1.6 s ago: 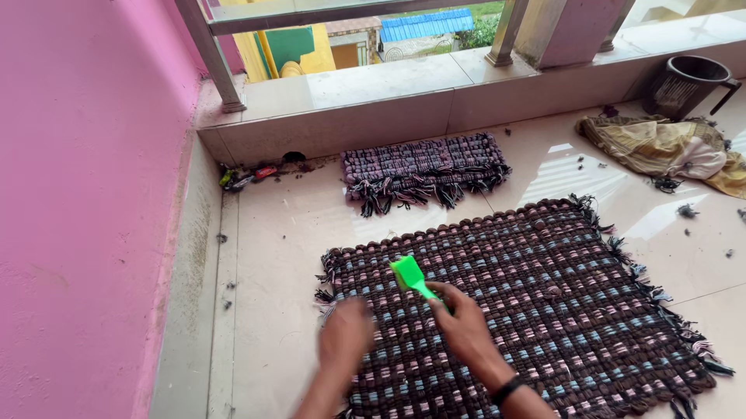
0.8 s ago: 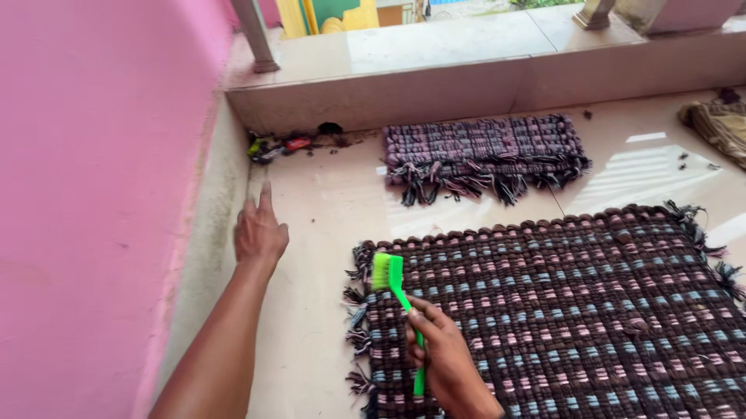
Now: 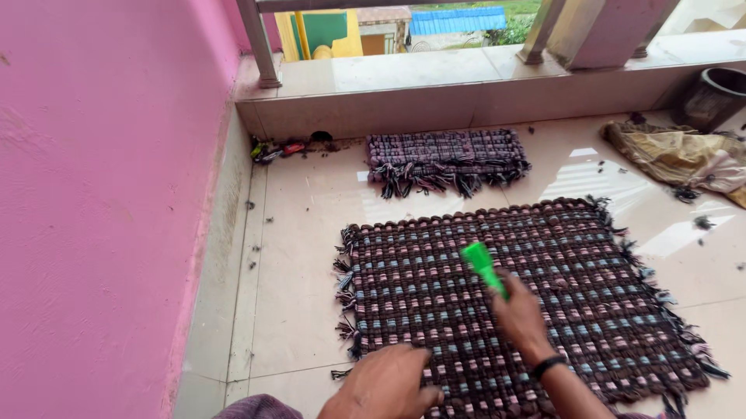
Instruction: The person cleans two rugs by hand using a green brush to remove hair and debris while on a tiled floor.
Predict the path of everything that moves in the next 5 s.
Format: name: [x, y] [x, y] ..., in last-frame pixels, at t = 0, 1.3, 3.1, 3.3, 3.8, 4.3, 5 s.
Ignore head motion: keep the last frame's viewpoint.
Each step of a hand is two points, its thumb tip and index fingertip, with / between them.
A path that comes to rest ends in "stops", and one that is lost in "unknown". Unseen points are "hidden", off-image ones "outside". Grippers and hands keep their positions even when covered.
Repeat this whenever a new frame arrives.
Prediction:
green scrub brush: [490, 276] [454, 339] hidden [487, 331] [404, 377] [364, 290] [458, 265]
left hand: [428, 398]/[410, 370] [410, 301]/[415, 297] [244, 212]/[251, 189] [258, 221]/[262, 203] [355, 321]/[359, 310] [368, 330]/[372, 326] [367, 330]/[372, 318]
right hand: [493, 293]/[497, 276] [475, 365]/[449, 358] unknown

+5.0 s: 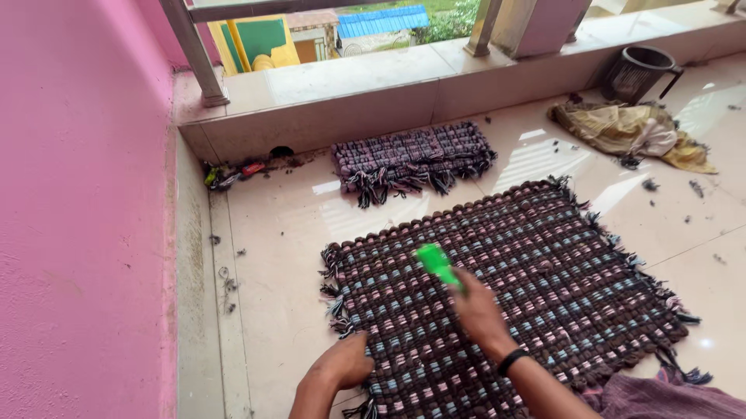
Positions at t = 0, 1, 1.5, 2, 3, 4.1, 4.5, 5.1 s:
green scrub brush: [445, 272] [395, 394] [381, 375] [479, 381] [389, 401] [433, 371] [511, 365] [555, 373]
left hand: [365, 358]/[365, 343] [351, 355]/[351, 335] [351, 346]/[354, 334] [354, 356]/[359, 349] [361, 354]/[365, 337] [362, 361]/[372, 339] [362, 370]/[376, 345] [363, 380]/[378, 352]
right hand: [449, 288]/[446, 271] [423, 399]/[407, 373] [401, 389]/[394, 363] [496, 403]/[488, 377] [422, 415]/[412, 390] [450, 397]/[443, 372] [532, 392]/[538, 374] [567, 402]/[579, 387]

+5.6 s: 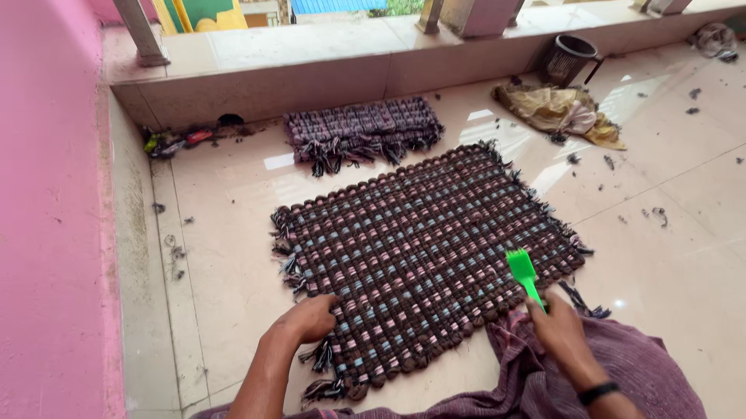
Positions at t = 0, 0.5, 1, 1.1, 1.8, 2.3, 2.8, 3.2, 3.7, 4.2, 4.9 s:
green scrub brush: [527, 280] [370, 321] [369, 338] [400, 289] [360, 299] [406, 318] [405, 309] [416, 304] [394, 293] [394, 282] [394, 281]
left hand: [323, 318]/[336, 298] [321, 310]/[331, 287] [324, 308]/[332, 288] [324, 306]/[333, 288] [318, 305]/[321, 280] [354, 279]/[366, 267] [390, 282]/[387, 266] [313, 247]/[309, 239] [303, 243]/[300, 233] [381, 263]/[379, 252] [353, 249]/[359, 247]
right hand: [526, 299]/[538, 292] [386, 335]/[379, 316] [394, 358]/[380, 338] [408, 316]/[404, 298] [378, 312]/[375, 300] [422, 323]/[411, 334] [422, 316]/[423, 335] [432, 308]/[414, 319] [411, 298]/[395, 307] [408, 282]/[387, 289] [409, 284]/[385, 294]

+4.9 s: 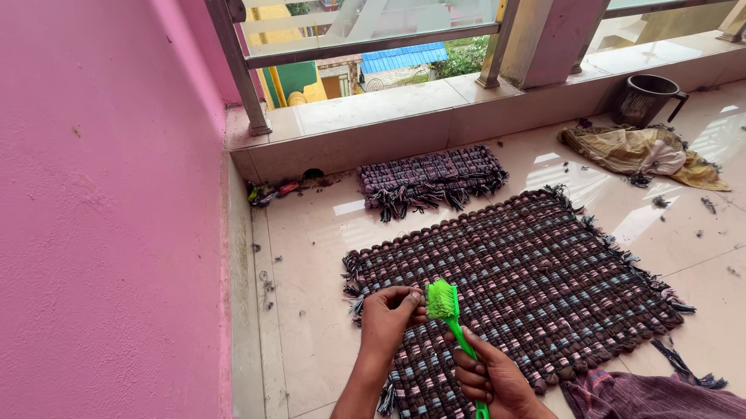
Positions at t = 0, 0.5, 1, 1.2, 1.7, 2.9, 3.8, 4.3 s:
green scrub brush: [455, 327] [450, 331] [445, 335] [465, 340] [499, 320] outside [521, 317] [474, 369]
left hand: [415, 294]/[421, 292] [420, 295]/[419, 290] [308, 288]/[294, 279] [302, 293]/[299, 280] [397, 363]/[409, 328] [399, 359]/[410, 338] [397, 355]/[408, 337] [405, 361]/[414, 342]
right hand: [469, 332]/[446, 340] [465, 335]/[443, 342] [461, 339]/[444, 350] [482, 346]/[468, 354] [501, 345]/[498, 327] [481, 414]/[471, 404] [523, 338]/[523, 323] [487, 390]/[481, 367]

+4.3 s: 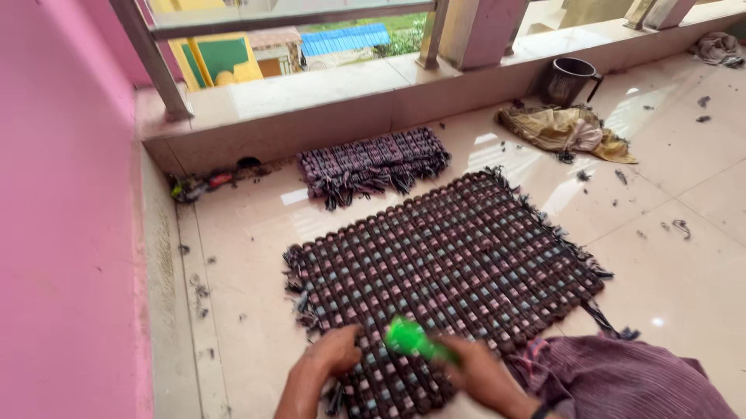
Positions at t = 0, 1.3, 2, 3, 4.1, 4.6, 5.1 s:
green scrub brush: [422, 346] [447, 349] [457, 343] [391, 405] [444, 373] [469, 375] [500, 362]
left hand: [353, 348]/[362, 326] [355, 360]/[369, 340] [423, 376]/[415, 364] [351, 368]/[337, 329] [342, 356]/[345, 329] [441, 331]/[444, 321] [495, 332]/[488, 322]
right hand: [435, 364]/[429, 342] [467, 373]/[452, 346] [476, 373]/[466, 340] [416, 411]/[402, 397] [464, 379]/[458, 401] [479, 376]/[492, 405] [506, 365]/[519, 397]

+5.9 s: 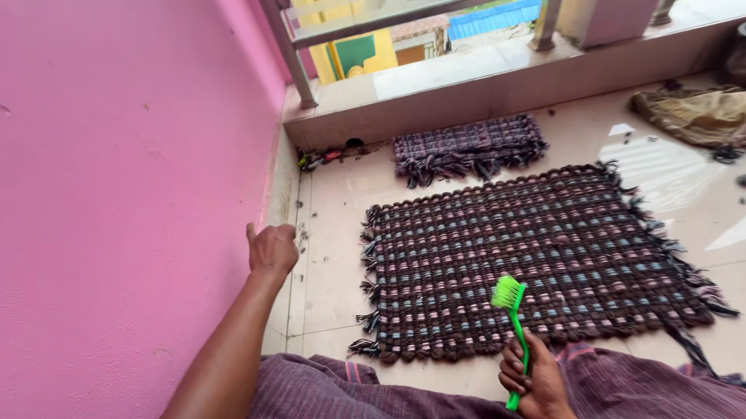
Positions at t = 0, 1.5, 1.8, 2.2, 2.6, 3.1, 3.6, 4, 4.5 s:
green scrub brush: [515, 322] [526, 321] [721, 286] [665, 283] [587, 259] [532, 253] [554, 312] [490, 287] [486, 280]
left hand: [286, 247]/[293, 239] [454, 339]/[439, 305] [466, 327]/[450, 288] [516, 304]/[496, 273] [512, 310]/[497, 278] [522, 276]/[529, 286] [534, 321]/[530, 331] [506, 301]/[501, 314] [493, 288]/[494, 307]
right hand: [527, 332]/[522, 352] [571, 324]/[569, 322] [740, 308]/[731, 309] [699, 295]/[691, 294] [597, 289]/[593, 281] [560, 277]/[556, 256] [609, 266]/[613, 259] [608, 268]/[610, 263] [602, 268]/[597, 266]

